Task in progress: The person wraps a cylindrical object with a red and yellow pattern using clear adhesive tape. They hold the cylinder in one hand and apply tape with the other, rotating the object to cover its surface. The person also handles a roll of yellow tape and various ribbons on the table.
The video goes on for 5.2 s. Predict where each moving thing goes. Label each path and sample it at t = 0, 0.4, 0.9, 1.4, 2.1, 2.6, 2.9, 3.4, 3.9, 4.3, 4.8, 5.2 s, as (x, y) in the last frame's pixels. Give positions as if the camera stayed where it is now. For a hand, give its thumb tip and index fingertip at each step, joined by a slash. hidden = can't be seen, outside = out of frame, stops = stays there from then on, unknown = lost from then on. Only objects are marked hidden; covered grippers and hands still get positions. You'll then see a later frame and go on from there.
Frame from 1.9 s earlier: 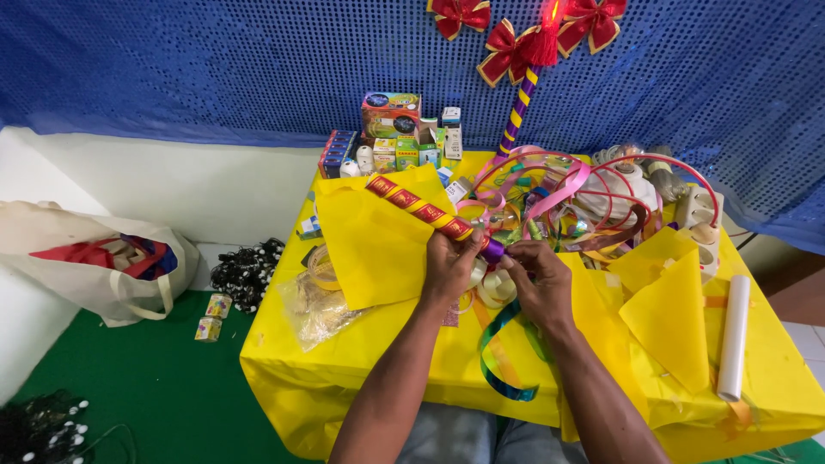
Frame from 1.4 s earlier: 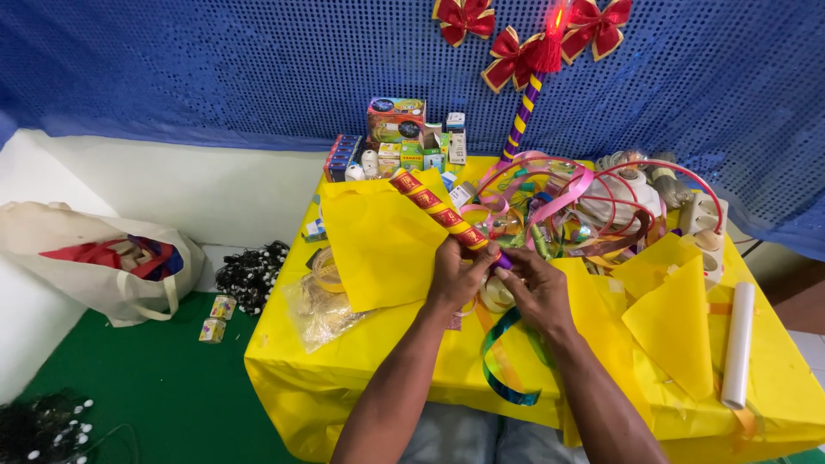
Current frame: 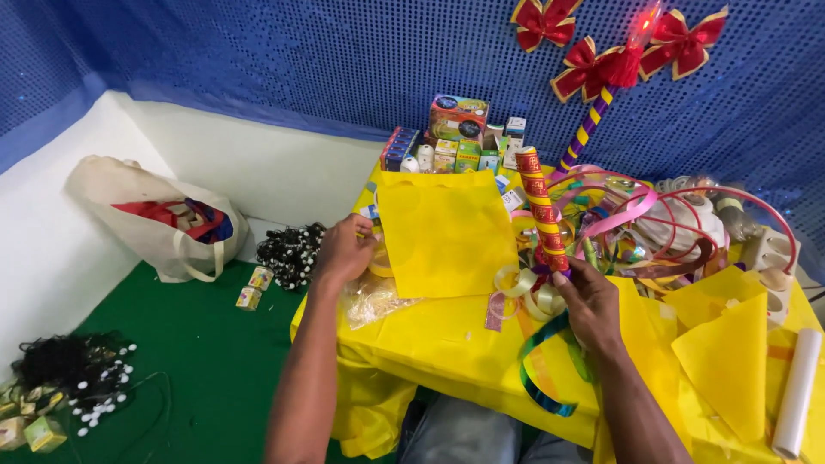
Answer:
red and yellow patterned cylinder with purple end: (544, 214) (537, 213) (511, 243) (481, 281) (482, 292) stops
roll of yellow tape: (378, 254) (364, 246) (475, 217) (518, 229) (516, 270) (522, 269) (530, 268) (534, 253) (531, 239) (522, 246) (529, 256) (531, 258)
folded yellow sheet: (644, 354) (644, 354) (644, 354) (644, 354) (644, 354) (644, 354) (644, 354) (644, 354) (644, 354) (644, 354) (639, 356) (632, 343)
left hand: (374, 241)/(374, 231) (343, 237)/(351, 228) (441, 208)/(443, 193) (506, 220)/(502, 211) (537, 257)/(535, 255) (542, 257)/(535, 263) (543, 254)/(533, 267) (527, 260)/(526, 269) (525, 265)/(511, 204) (536, 268)/(535, 233) (544, 268)/(549, 244) (544, 271)/(546, 244)
right hand: (554, 280)/(556, 258) (554, 280)/(555, 260) (542, 292)/(545, 271) (521, 316)/(518, 290) (542, 286)/(543, 264) (554, 280)/(547, 279) (557, 281)/(553, 281) (558, 279)/(552, 282) (555, 265)/(550, 268) (563, 262)/(560, 260) (599, 415)/(611, 352) (631, 398)/(611, 372)

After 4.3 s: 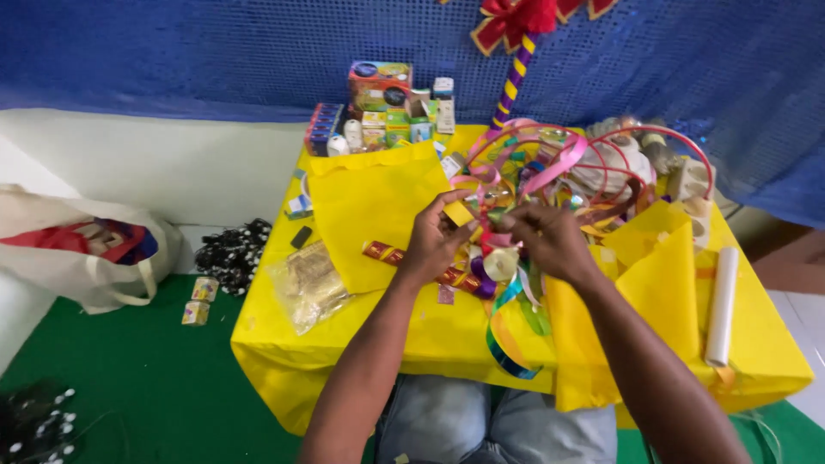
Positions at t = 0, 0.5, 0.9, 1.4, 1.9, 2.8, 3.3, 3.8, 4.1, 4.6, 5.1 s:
red and yellow patterned cylinder with purple end: (431, 268) (431, 268) (431, 268) (431, 268) (431, 268) (431, 268) (412, 258) (474, 248) (475, 238) (467, 216) (465, 232)
roll of yellow tape: (458, 215) (464, 225) (466, 226) (463, 227) (469, 224) (486, 225) (446, 251) (505, 235) (508, 227) (517, 220) (510, 230)
large yellow sheet with hemmed edge: (373, 210) (373, 210) (373, 210) (373, 210) (373, 210) (373, 210) (395, 198) (450, 194) (442, 186) (381, 203) (373, 171)
folded yellow sheet: (583, 335) (582, 306) (574, 294) (639, 224) (572, 252) (584, 272) stops
left hand: (476, 234)/(471, 198) (483, 234)/(486, 208) (484, 237)/(483, 209) (485, 234)/(483, 208) (485, 237)/(490, 205) (369, 218)/(329, 187) (364, 224)/(348, 183) (449, 244)/(457, 215) (436, 224)/(442, 205) (320, 182)/(300, 165) (339, 158)/(298, 147)
right hand: (501, 224)/(498, 223) (554, 365)/(559, 302) (581, 343)/(560, 321) (698, 227)/(694, 228) (553, 309)/(564, 268) (491, 258)/(498, 245) (458, 292)/(462, 262) (491, 268)/(510, 245) (500, 268)/(519, 246) (505, 269)/(524, 245) (498, 273)/(515, 252)

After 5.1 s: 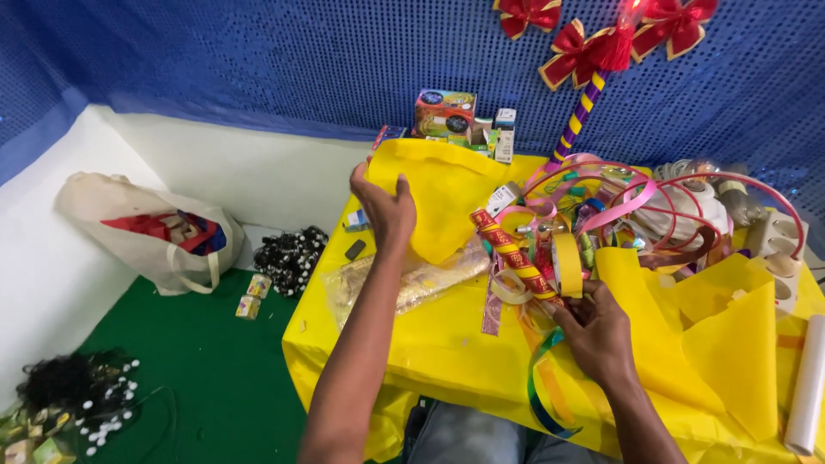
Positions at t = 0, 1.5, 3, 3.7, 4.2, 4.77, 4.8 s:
red and yellow patterned cylinder with purple end: (518, 262) (513, 265) (500, 285) stops
roll of yellow tape: (566, 264) (564, 267) (525, 233) (530, 237) (538, 248) (547, 252) (546, 254)
left hand: (400, 177)/(364, 164) (458, 256)/(460, 249) (534, 242)/(524, 245) (536, 248)/(544, 225) (532, 255)/(524, 234) (537, 257)/(551, 230) (536, 257)/(551, 232)
right hand: (549, 307)/(568, 288) (546, 314)/(564, 293) (550, 262)/(545, 243) (553, 264)/(554, 269) (570, 257)/(567, 262) (581, 259)/(577, 263) (582, 258)/(577, 263)

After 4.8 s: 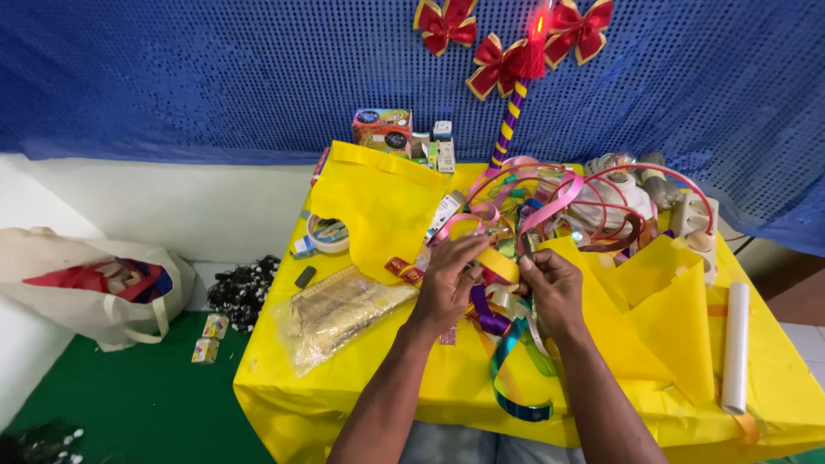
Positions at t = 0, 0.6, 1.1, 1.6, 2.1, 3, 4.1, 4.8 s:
roll of yellow tape: (491, 260) (484, 255) (479, 259) (474, 258) (475, 259) (477, 262) (482, 255) (487, 255)
small metal cutter blade: (526, 245) (522, 247) (504, 259) (497, 260) (506, 256) (515, 250) (530, 242) (525, 244)
left hand: (480, 266)/(491, 239) (491, 269)/(480, 248) (492, 273)/(485, 241) (487, 274)/(477, 259) (478, 262)/(475, 260) (475, 261)/(476, 263) (480, 272)/(471, 239) (490, 277)/(488, 250)
right hand: (526, 260)/(523, 266) (521, 260)/(517, 262) (506, 272)/(509, 265) (510, 267)/(510, 268) (516, 261)/(517, 259) (535, 255)/(535, 250) (534, 255)/(532, 249) (520, 266)/(522, 256)

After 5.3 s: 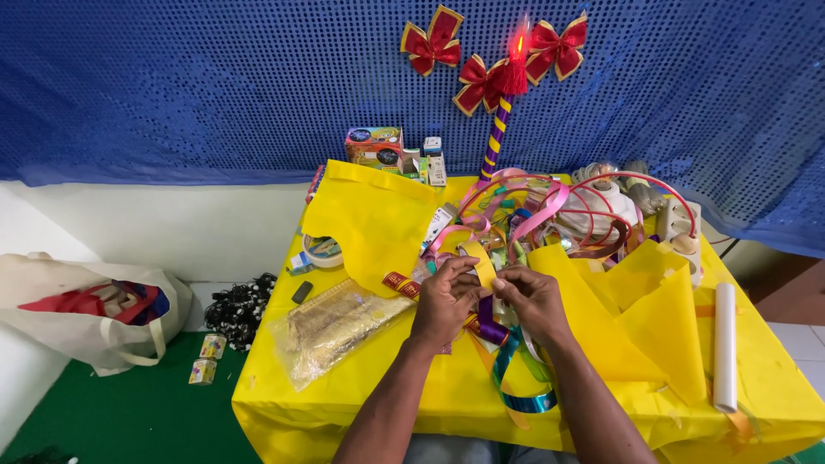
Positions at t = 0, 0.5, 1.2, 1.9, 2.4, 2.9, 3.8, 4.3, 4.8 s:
left hand: (487, 290)/(477, 262) (478, 275)/(473, 270) (473, 271)/(471, 281) (479, 276)/(476, 285) (474, 276)/(466, 256) (473, 276)/(463, 250) (470, 272)/(467, 247) (475, 275)/(468, 249) (473, 273)/(462, 252)

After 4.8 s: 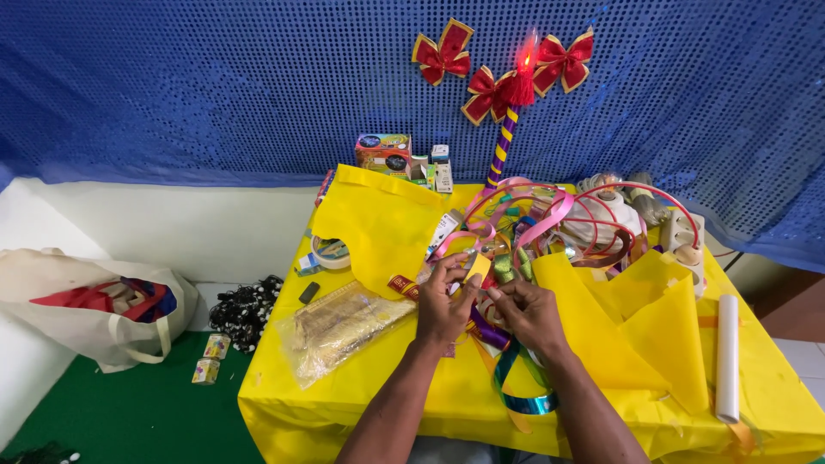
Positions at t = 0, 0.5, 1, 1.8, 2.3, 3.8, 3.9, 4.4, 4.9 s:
roll of yellow tape: (477, 269) (477, 266) (477, 266) (474, 263) (476, 263) (460, 252) (459, 253) (473, 273) (464, 273)
small metal cutter blade: hidden hidden hidden hidden (485, 287) (507, 263) (509, 256) (509, 257) (471, 280)
left hand: (478, 278)/(468, 257) (473, 279)/(468, 257) (473, 279)/(468, 254) (475, 280)/(467, 250) (476, 281)/(469, 250) (463, 271)/(433, 234) (462, 273)/(440, 238) (479, 278)/(476, 263) (419, 247)/(419, 240)
right hand: (493, 292)/(491, 300) (495, 287)/(494, 298) (496, 287)/(494, 298) (492, 290)/(489, 300) (492, 292)/(489, 298) (517, 273)/(509, 284) (521, 272)/(512, 280) (518, 269)/(509, 276) (486, 292)/(485, 291)

